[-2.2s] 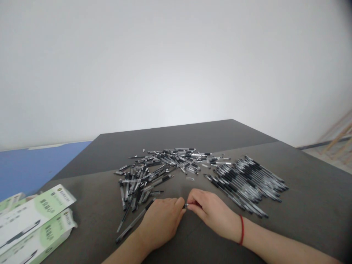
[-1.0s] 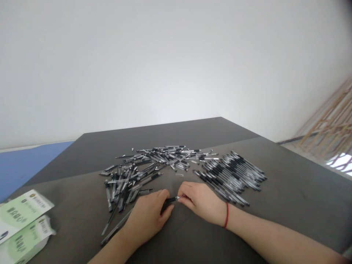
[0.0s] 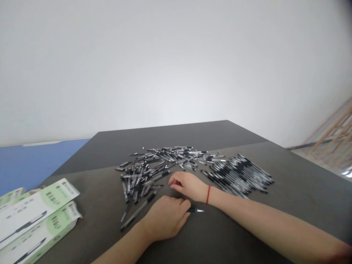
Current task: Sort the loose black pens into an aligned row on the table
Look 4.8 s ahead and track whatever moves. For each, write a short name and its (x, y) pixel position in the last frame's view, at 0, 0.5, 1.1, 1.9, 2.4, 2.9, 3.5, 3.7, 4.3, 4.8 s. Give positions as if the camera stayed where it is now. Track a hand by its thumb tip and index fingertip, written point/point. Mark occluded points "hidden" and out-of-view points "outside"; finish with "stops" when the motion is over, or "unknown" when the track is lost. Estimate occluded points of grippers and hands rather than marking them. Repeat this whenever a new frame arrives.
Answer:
black gel pen: (192, 210) (192, 210) (181, 194) (181, 194) (180, 196) (182, 190) (183, 195) (183, 196) (191, 180) (201, 186)
clear and black pen cap: hidden hidden (197, 174) (189, 192) (189, 194) (191, 185) (190, 192) (190, 193) (203, 173) (196, 182)
left hand: (189, 215)/(186, 214) (189, 216)/(186, 215) (181, 197)/(181, 199) (178, 197)/(178, 201) (176, 199)/(180, 198) (179, 194)/(180, 195) (179, 199)/(178, 204) (179, 201)/(178, 205) (182, 198)/(183, 189) (187, 211)/(183, 213)
right hand: (173, 187)/(170, 186) (150, 192)/(149, 189) (190, 178)/(190, 177) (192, 193)/(189, 192) (189, 195)/(188, 196) (188, 185)/(185, 185) (193, 190)/(192, 191) (192, 190)/(191, 192) (203, 170)/(203, 173) (196, 184)/(196, 185)

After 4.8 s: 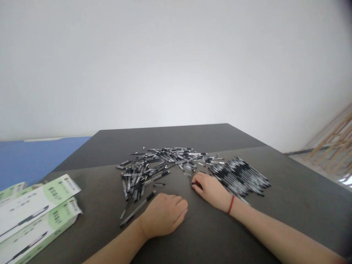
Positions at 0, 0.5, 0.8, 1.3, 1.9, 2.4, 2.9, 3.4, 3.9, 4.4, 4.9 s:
clear pen barrel with black grip: (159, 177) (159, 177) (159, 177) (160, 177) (180, 177) (180, 188) (187, 196) (177, 183) (177, 185) (177, 187) (178, 189)
thin pen ink refill: hidden hidden hidden hidden hidden (169, 179) (165, 180) (200, 169) (199, 178) (198, 179) (200, 181)
left hand: (185, 211)/(182, 213) (186, 210)/(183, 212) (186, 211)/(182, 213) (186, 210)/(182, 212) (178, 192)/(181, 180) (179, 193)/(177, 200) (182, 199)/(181, 206) (174, 188)/(177, 187) (175, 189)/(176, 190) (175, 190)/(176, 192) (175, 192)/(176, 193)
right hand: (195, 185)/(195, 186) (197, 177)/(194, 178) (166, 175)/(166, 176) (167, 175)/(167, 176) (181, 182)/(179, 181) (189, 168)/(186, 164) (167, 177)/(168, 179) (208, 172)/(206, 172) (210, 176)/(210, 179) (209, 177)/(209, 179) (209, 179)/(210, 182)

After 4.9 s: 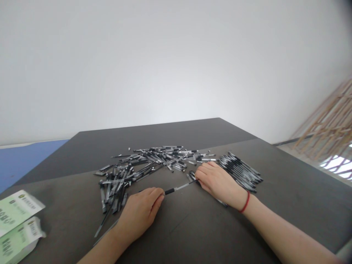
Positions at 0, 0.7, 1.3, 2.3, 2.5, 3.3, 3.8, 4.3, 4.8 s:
thin pen ink refill: (188, 184) (184, 189) (181, 188) (177, 185) (176, 184) hidden hidden hidden hidden
small silver pen tip cone: hidden hidden hidden hidden (183, 172) (180, 191) (178, 192) stops
right hand: (198, 180)/(200, 182) (189, 188)/(188, 185) (187, 190)/(185, 184) (184, 168)/(183, 169) (187, 175)/(185, 175) (182, 191)/(181, 193) (181, 192)/(180, 194) (177, 193)/(179, 195) (178, 195)/(180, 194)

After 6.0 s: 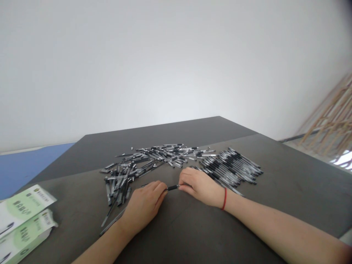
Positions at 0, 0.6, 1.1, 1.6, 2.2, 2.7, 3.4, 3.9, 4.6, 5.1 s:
clear pen barrel with black grip: (169, 188) (169, 189) (168, 188) (166, 187) (165, 185) (167, 187) (171, 197) (179, 201) (186, 211) (186, 210)
small silver pen tip cone: (179, 186) (179, 186) (178, 184) (177, 181) (176, 180) (178, 182) (176, 195) (183, 200) (189, 211) (189, 210)
right hand: (178, 188)/(181, 189) (179, 189)/(183, 188) (182, 181)/(181, 181) (188, 174)/(188, 175) (188, 177)/(186, 176) (181, 185)/(180, 183) (177, 196)/(177, 195) (171, 174)/(167, 176) (147, 183)/(140, 183) (130, 185)/(135, 184)

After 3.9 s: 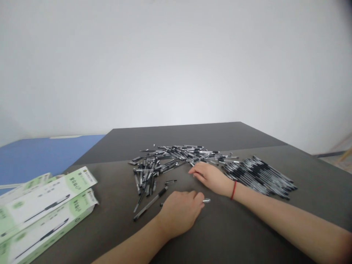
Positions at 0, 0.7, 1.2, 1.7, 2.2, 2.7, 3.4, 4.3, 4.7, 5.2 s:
clear pen barrel with black grip: (203, 201) (211, 212) (210, 211) (210, 211) (208, 209) (205, 207) (193, 190) (190, 192) stops
small silver pen tip cone: (207, 200) (214, 212) (214, 212) (214, 211) (212, 209) (210, 207) (201, 185) (198, 190) stops
clear and black pen cap: hidden hidden hidden hidden hidden hidden (206, 179) (203, 188) (200, 192) (202, 188)
left hand: (203, 206)/(199, 205) (209, 219)/(204, 214) (208, 219)/(203, 214) (207, 217)/(203, 213) (206, 214)/(202, 211) (205, 212)/(201, 211) (195, 191)/(196, 193) (195, 194)/(195, 190) stops
right hand: (194, 174)/(190, 175) (170, 178)/(164, 178) (155, 177)/(159, 178) (178, 179)/(178, 177) (179, 178)/(179, 178) (186, 175)/(183, 175) (205, 177)/(204, 175) (204, 190)/(201, 191) (203, 194)/(198, 194) (207, 187)/(200, 192)

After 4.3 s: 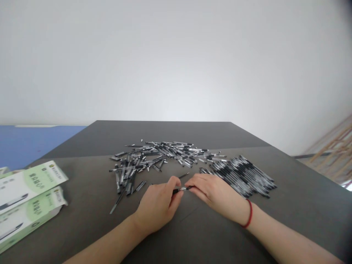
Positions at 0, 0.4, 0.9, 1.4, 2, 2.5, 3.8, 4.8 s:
clear pen barrel with black grip: (175, 191) (177, 194) (175, 193) (176, 192) (177, 193) (175, 183) stops
small silver pen tip cone: (184, 189) (184, 193) (183, 191) (184, 188) (182, 191) (187, 178) stops
clear and black pen cap: (189, 188) (185, 191) (188, 187) (186, 185) (183, 186) (188, 175) stops
left hand: (180, 193)/(180, 189) (179, 196)/(179, 194) (179, 195)/(178, 192) (178, 193)/(179, 190) (174, 195)/(177, 186) (174, 188)/(174, 186) (176, 187)/(175, 190) (176, 185)/(175, 192)
right hand: (190, 190)/(186, 190) (188, 193)/(183, 193) (193, 186)/(185, 191) (190, 187)/(182, 190) (188, 191)/(188, 198) (192, 177)/(191, 183) (198, 177)/(185, 175) (197, 175)/(186, 168)

